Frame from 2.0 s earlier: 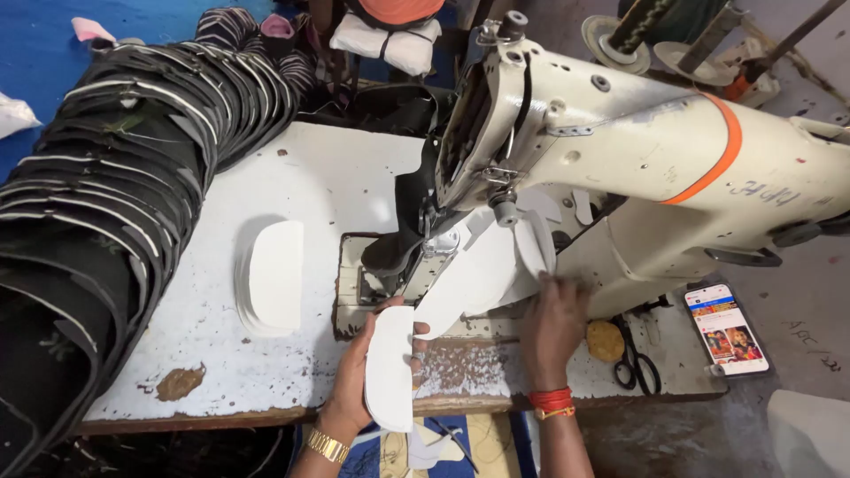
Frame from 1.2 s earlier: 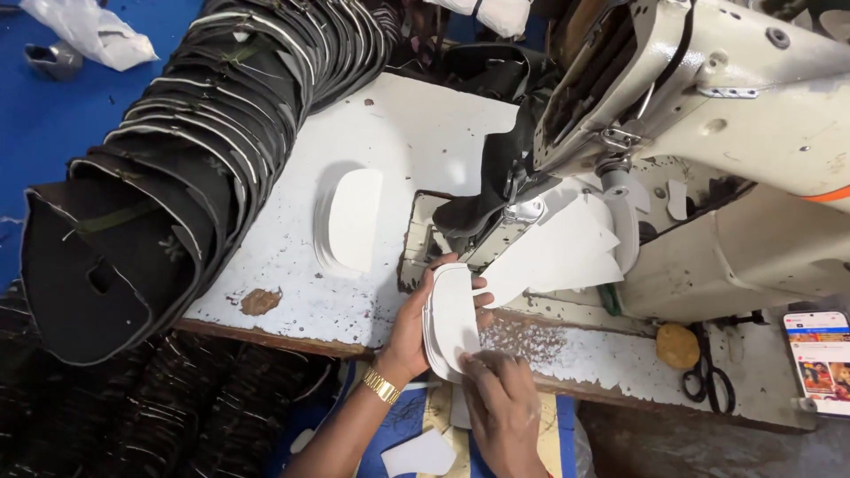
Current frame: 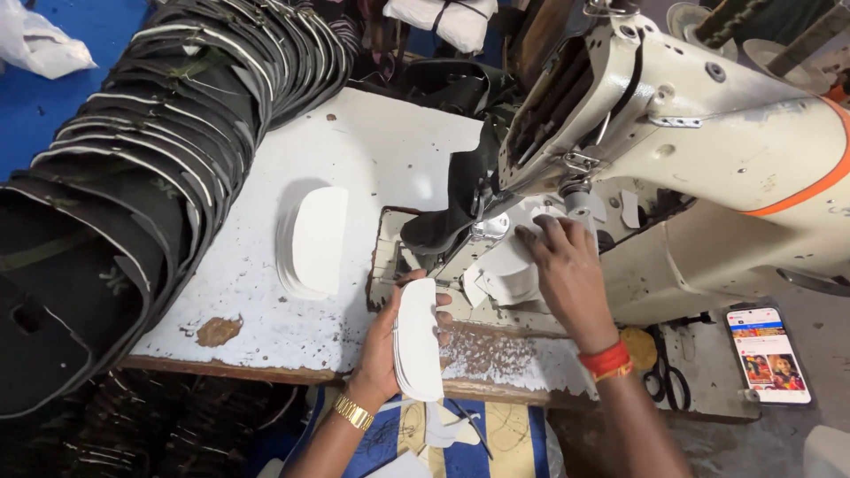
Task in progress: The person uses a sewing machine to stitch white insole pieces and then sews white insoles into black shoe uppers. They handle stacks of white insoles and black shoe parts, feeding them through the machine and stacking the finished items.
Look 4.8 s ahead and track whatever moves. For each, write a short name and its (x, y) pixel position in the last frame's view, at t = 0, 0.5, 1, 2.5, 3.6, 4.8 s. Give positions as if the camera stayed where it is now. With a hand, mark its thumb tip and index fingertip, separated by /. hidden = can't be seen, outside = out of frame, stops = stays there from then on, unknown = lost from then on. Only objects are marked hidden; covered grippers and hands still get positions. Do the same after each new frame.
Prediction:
white half-moon insole piece: (511, 272) (511, 272) (492, 311) (416, 338) hidden hidden
white half-moon insole piece: hidden hidden hidden (530, 259) (540, 255) (424, 346)
left hand: (391, 289)/(427, 274) (394, 290)/(429, 277) (396, 290)/(423, 271) (389, 291)/(420, 269) (398, 294)/(427, 278) (404, 302)/(432, 285)
right hand: (544, 248)/(524, 226) (537, 265)/(506, 226) (512, 309)/(519, 275) (412, 402)/(428, 360) (532, 297)/(529, 261) (452, 343)/(449, 324)

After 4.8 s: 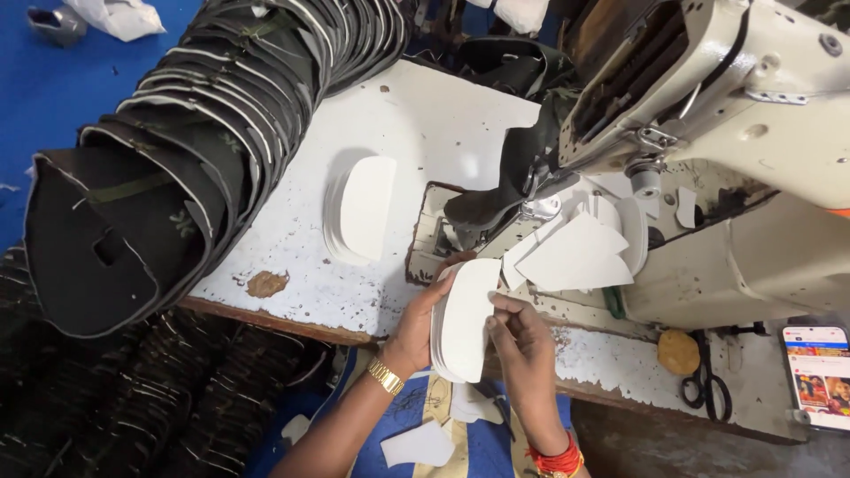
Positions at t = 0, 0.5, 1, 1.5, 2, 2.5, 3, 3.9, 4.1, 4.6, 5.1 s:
white half-moon insole piece: (572, 250) (572, 250) (562, 257) (559, 268) (563, 278) (561, 278) (568, 293) hidden hidden hidden hidden
white half-moon insole piece: hidden hidden hidden hidden hidden hidden (581, 242) (567, 255) (566, 253) (554, 304) (466, 312)
left hand: (450, 273)/(479, 259) (443, 268)/(476, 254) (447, 269)/(471, 251) (451, 270)/(475, 253) (451, 270)/(476, 253) (452, 270)/(477, 254) (446, 269)/(472, 252) (458, 279)/(468, 249) (455, 280)/(467, 249) (450, 276)/(469, 248) (444, 273)/(463, 242)
right hand: (493, 320)/(491, 301) (500, 328)/(490, 321) (572, 284)/(561, 225) (565, 296)/(554, 236) (578, 297)/(566, 249) (571, 298)/(561, 253) (586, 320)/(570, 287) (554, 296)/(564, 229) (551, 282)/(558, 227) (571, 340)/(561, 310) (518, 354)/(490, 316)

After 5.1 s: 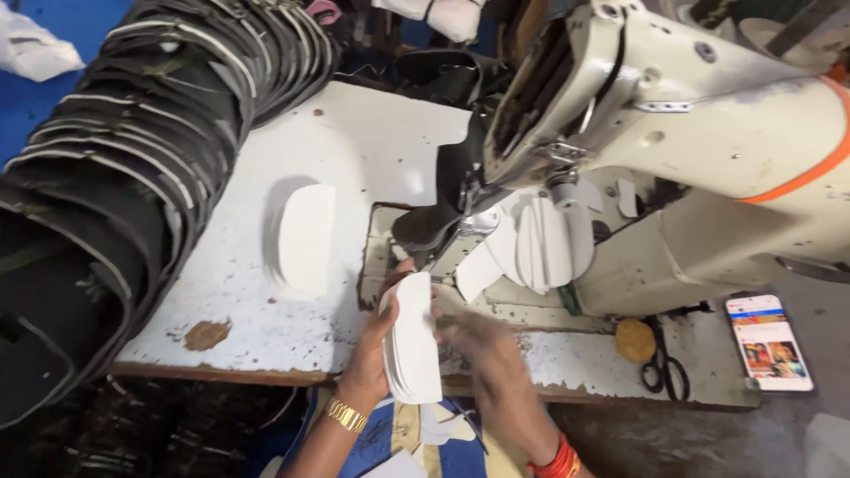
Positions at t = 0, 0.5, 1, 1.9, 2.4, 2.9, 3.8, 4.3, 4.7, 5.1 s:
white half-moon insole piece: (574, 239) (554, 251) (535, 262) (423, 328) hidden hidden hidden hidden hidden hidden
white half-moon insole piece: hidden hidden hidden hidden (544, 241) (541, 240) (465, 321) (436, 332) hidden hidden
white half-moon insole piece: hidden hidden hidden hidden hidden hidden (543, 251) (543, 251) (541, 244) (515, 306)
left hand: (391, 299)/(410, 263) (404, 301)/(419, 274) (400, 300)/(413, 273) (401, 302)/(412, 267) (408, 298)/(421, 270) (410, 300)/(427, 272) (414, 312)/(412, 268) (418, 313)/(415, 267) (417, 308)/(419, 270) (400, 304)/(414, 272)
right hand: (476, 370)/(443, 337) (578, 236)/(588, 194) (556, 269)/(556, 247) (523, 291)/(529, 276) (535, 241)/(558, 223) (534, 259)/(549, 239) (483, 325)/(480, 305) (460, 332)/(455, 317) (531, 272)/(556, 254) (530, 334)/(550, 291)

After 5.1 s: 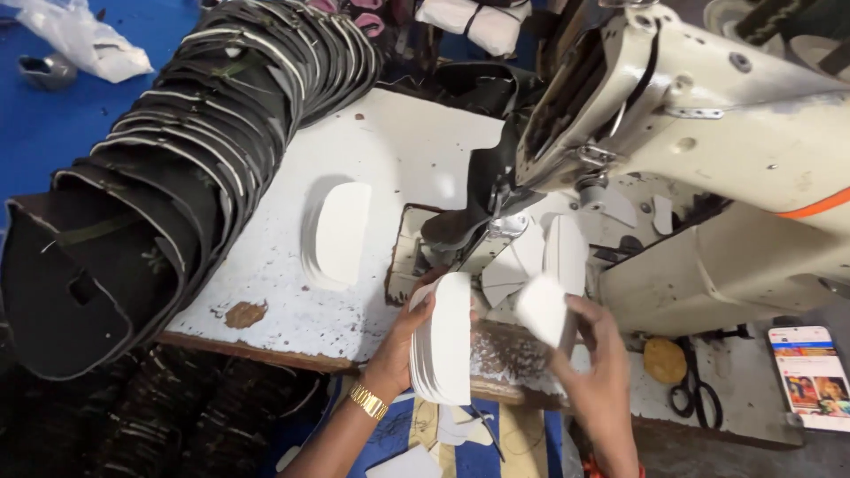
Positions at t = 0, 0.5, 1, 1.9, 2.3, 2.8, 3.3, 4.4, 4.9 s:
stack of white half-moon insole pieces: (441, 339) (444, 352) (479, 382) (534, 350) (529, 330) (526, 352) (525, 363) (233, 452) (242, 422)
white half-moon insole piece: (543, 309) (456, 354) hidden hidden hidden hidden hidden hidden hidden
left hand: (432, 298)/(446, 270) (443, 308)/(453, 265) (531, 374)/(519, 298) (528, 380)/(538, 317) (526, 372)/(538, 297) (517, 382)/(525, 299) (518, 389)/(526, 316) (225, 469)/(184, 443) (237, 440)/(206, 437)
right hand: (557, 340)/(580, 299) (474, 364)/(461, 339) (522, 398)/(506, 329) (528, 376)/(557, 317) (517, 375)/(568, 309) (523, 385)/(558, 319) (521, 387)/(556, 330) unknown

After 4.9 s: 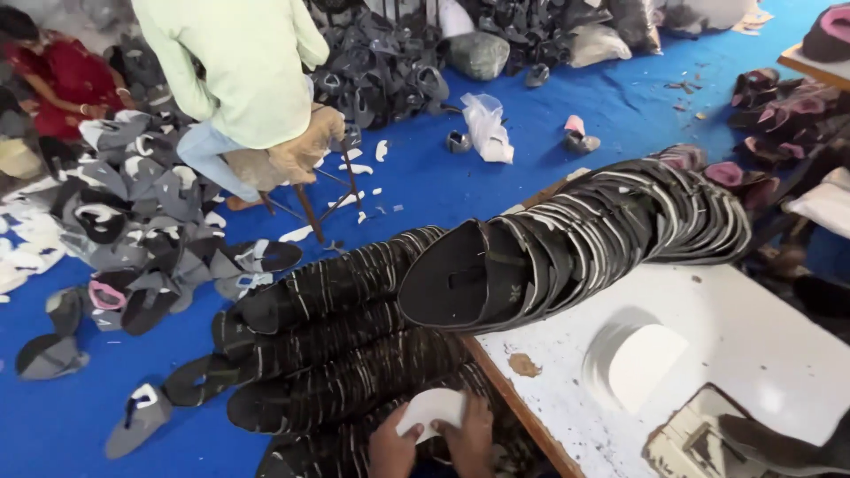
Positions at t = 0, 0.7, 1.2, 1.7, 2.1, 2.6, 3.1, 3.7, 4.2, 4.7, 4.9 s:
stack of white half-moon insole pieces: (433, 412) (421, 410) (434, 403) (455, 377) (418, 376) (422, 402) (463, 383) (427, 400) (404, 438) (439, 394) (453, 385)
left hand: (421, 420)/(406, 399) (414, 409)/(382, 369) (431, 407)/(411, 387) (452, 382)/(425, 365) (413, 380)/(391, 360) (415, 404)/(406, 380) (464, 428)/(453, 407) (444, 389)/(421, 389) (404, 438)/(412, 424) (423, 390)/(408, 371) (436, 390)/(419, 373)
right hand: (435, 413)/(463, 379) (434, 417)/(444, 385) (442, 407)/(453, 384) (467, 396)/(473, 379) (453, 387)/(458, 373) (429, 429)/(438, 400) (465, 399)/(490, 374) (431, 440)/(448, 398) (421, 466)/(428, 396) (441, 419)/(462, 378) (454, 407)/(482, 370)

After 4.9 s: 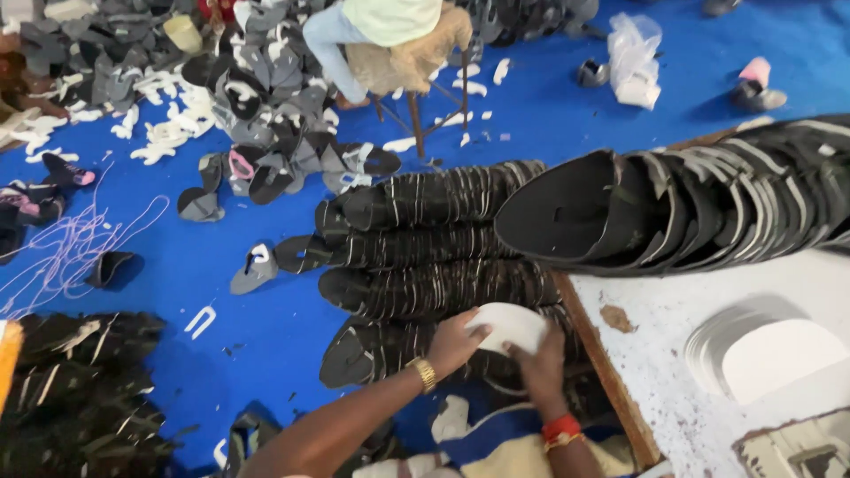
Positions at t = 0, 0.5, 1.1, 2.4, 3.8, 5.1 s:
stack of white half-moon insole pieces: (506, 328) (528, 324) (490, 344) (470, 298) (804, 347) (748, 338)
left hand: (488, 328)/(474, 309) (526, 396)/(527, 373) (483, 346)/(470, 322) (471, 307)/(446, 284) (742, 331)/(714, 308) (705, 304)/(708, 311)
right hand: (503, 348)/(540, 321) (526, 338)/(575, 321) (498, 356)/(515, 320) (500, 346)/(497, 329) (818, 339)/(832, 324) (798, 376)/(823, 377)

